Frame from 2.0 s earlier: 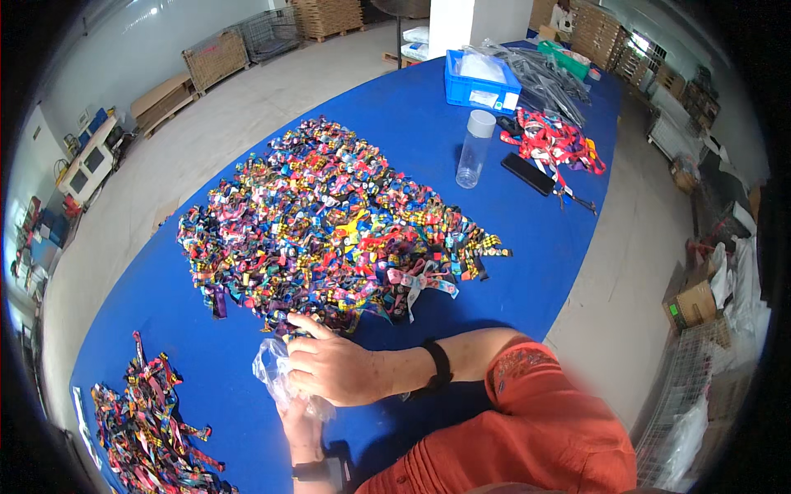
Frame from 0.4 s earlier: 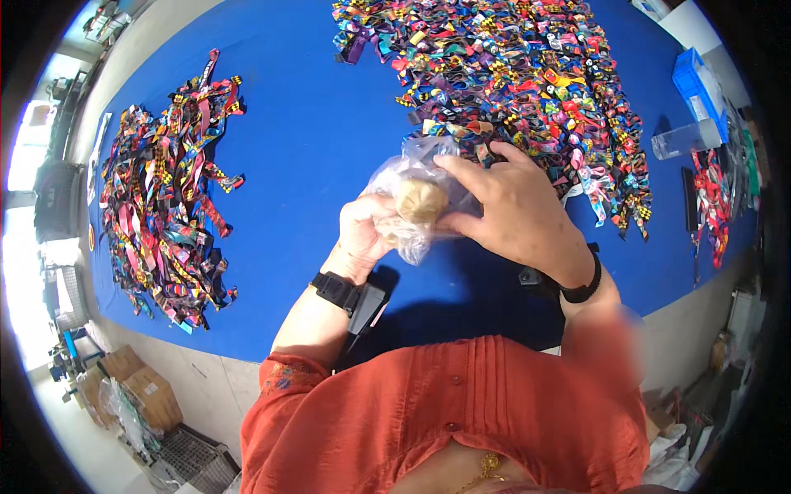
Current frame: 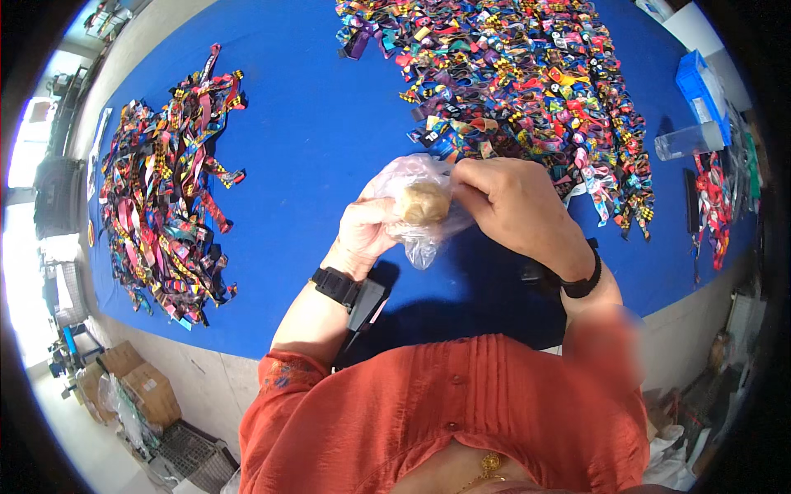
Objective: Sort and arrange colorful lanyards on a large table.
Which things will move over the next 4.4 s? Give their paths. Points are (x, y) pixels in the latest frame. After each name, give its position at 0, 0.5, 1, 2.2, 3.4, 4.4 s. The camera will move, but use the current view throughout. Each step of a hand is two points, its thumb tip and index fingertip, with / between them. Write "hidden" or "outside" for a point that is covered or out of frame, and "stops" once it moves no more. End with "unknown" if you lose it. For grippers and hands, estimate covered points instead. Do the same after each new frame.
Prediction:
bun in clear plastic bag: (424, 204) (426, 216) (433, 227) (481, 386) (510, 435) (486, 261)
left hand: (389, 202)/(419, 164) (388, 210)/(423, 167) (399, 229)/(431, 174) (423, 421)/(481, 392) (496, 450)/(503, 439) (512, 272)/(506, 250)
right hand: (461, 188)/(465, 183) (459, 191)/(455, 178) (459, 178)/(463, 177) (492, 294)/(491, 275) (595, 241)/(588, 240) (703, 167)/(707, 171)

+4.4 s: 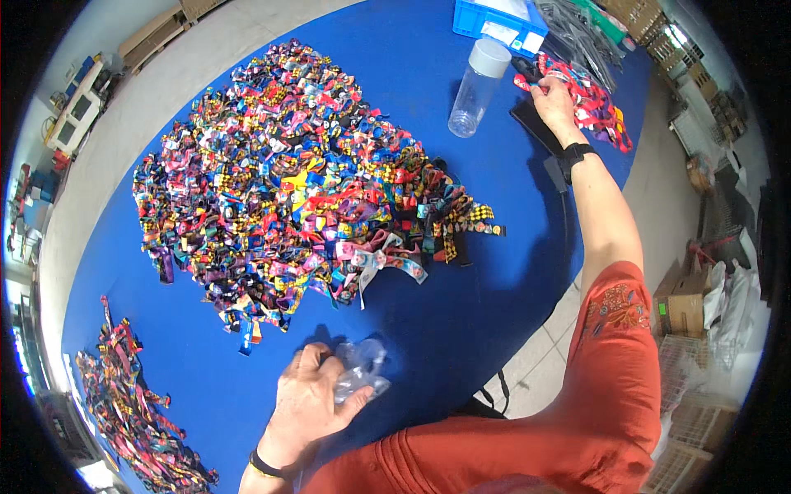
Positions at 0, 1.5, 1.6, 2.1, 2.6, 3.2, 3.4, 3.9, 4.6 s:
bun in clear plastic bag: (356, 370) (347, 413) (346, 414) (347, 403) (328, 399) stops
black hinged case: (525, 68) (530, 69) (534, 66) (538, 97) (313, 334) (239, 364) (241, 362) (237, 361) (209, 365)
left hand: (353, 386)/(339, 371) (333, 392)/(329, 389) (335, 394)/(330, 386) (346, 393)/(337, 369) (304, 373)/(281, 350) (246, 375)/(231, 360) (251, 374)/(235, 362) (250, 376)/(240, 369) (164, 339)/(184, 330)
right hand: (532, 86)/(540, 83) (541, 76)/(544, 80) (552, 74)/(552, 77) (551, 113)/(552, 107) (365, 318)/(348, 301) (254, 358)/(244, 344) (258, 355)/(249, 341) (243, 353)/(235, 341) (198, 325)/(202, 331)

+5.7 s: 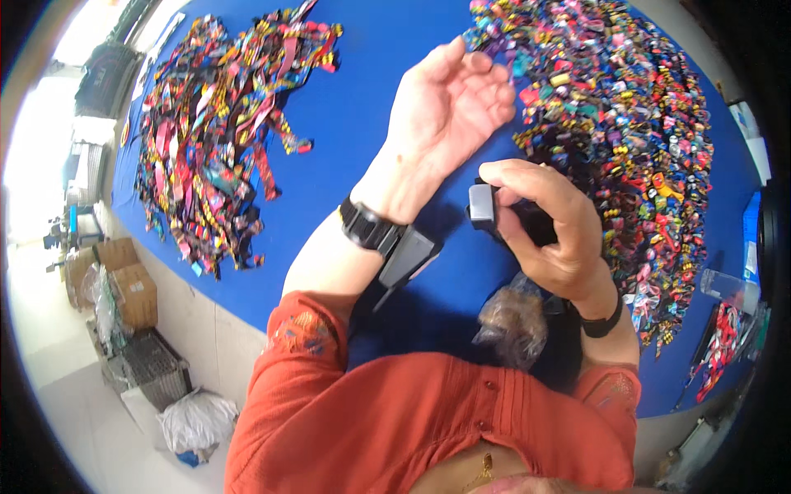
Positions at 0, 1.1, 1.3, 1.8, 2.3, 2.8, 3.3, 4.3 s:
small black cap: (482, 205) (426, 266) (426, 270) (417, 273) (423, 270) (436, 269) hidden hidden
small black cap: hidden (487, 277) (491, 279) (482, 299) (477, 291) (521, 260) (569, 220) (581, 202)
left hand: (451, 38)/(483, 61) (439, 21)/(491, 59) (436, 23)/(493, 60) (462, 35)/(510, 75) (438, 1)/(475, 31) outside (544, 63)/(543, 82) (592, 236)/(594, 179)
right hand: (502, 208)/(487, 173) (446, 290)/(438, 212) (445, 296)/(436, 226) (444, 293)/(421, 264) (441, 292)/(428, 261) (435, 294)/(442, 262) (571, 201)/(561, 162) (655, 133)/(615, 100)

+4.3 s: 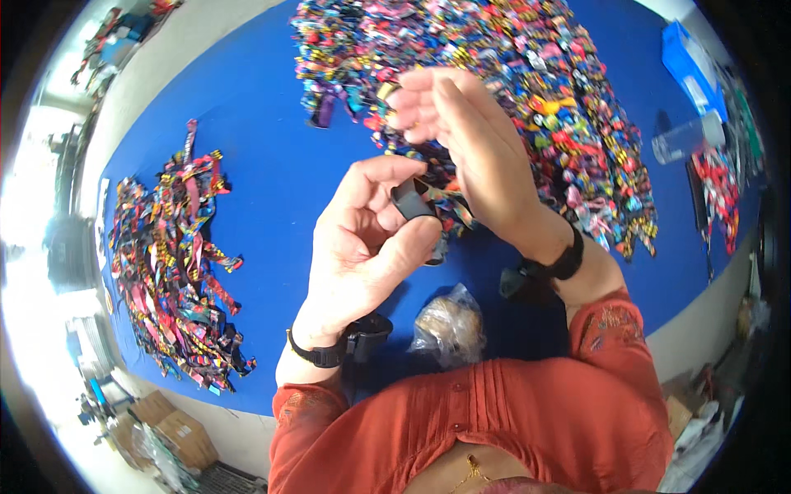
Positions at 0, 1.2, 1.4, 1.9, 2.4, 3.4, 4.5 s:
small black cap: (412, 200) (512, 273) (512, 275) (512, 287) hidden hidden hidden
left hand: (437, 222)/(420, 169) (500, 293)/(516, 248) (501, 300)/(513, 254) (496, 302)/(513, 268) (510, 288)/(526, 285) (520, 326)/(535, 286) (371, 249)/(358, 199)
right hand: (450, 83)/(407, 82) (482, 48)/(445, 66) (483, 45)/(447, 53) (559, 107)/(564, 87) (605, 197)/(637, 182) (588, 163)/(648, 152) (437, 243)/(441, 225)

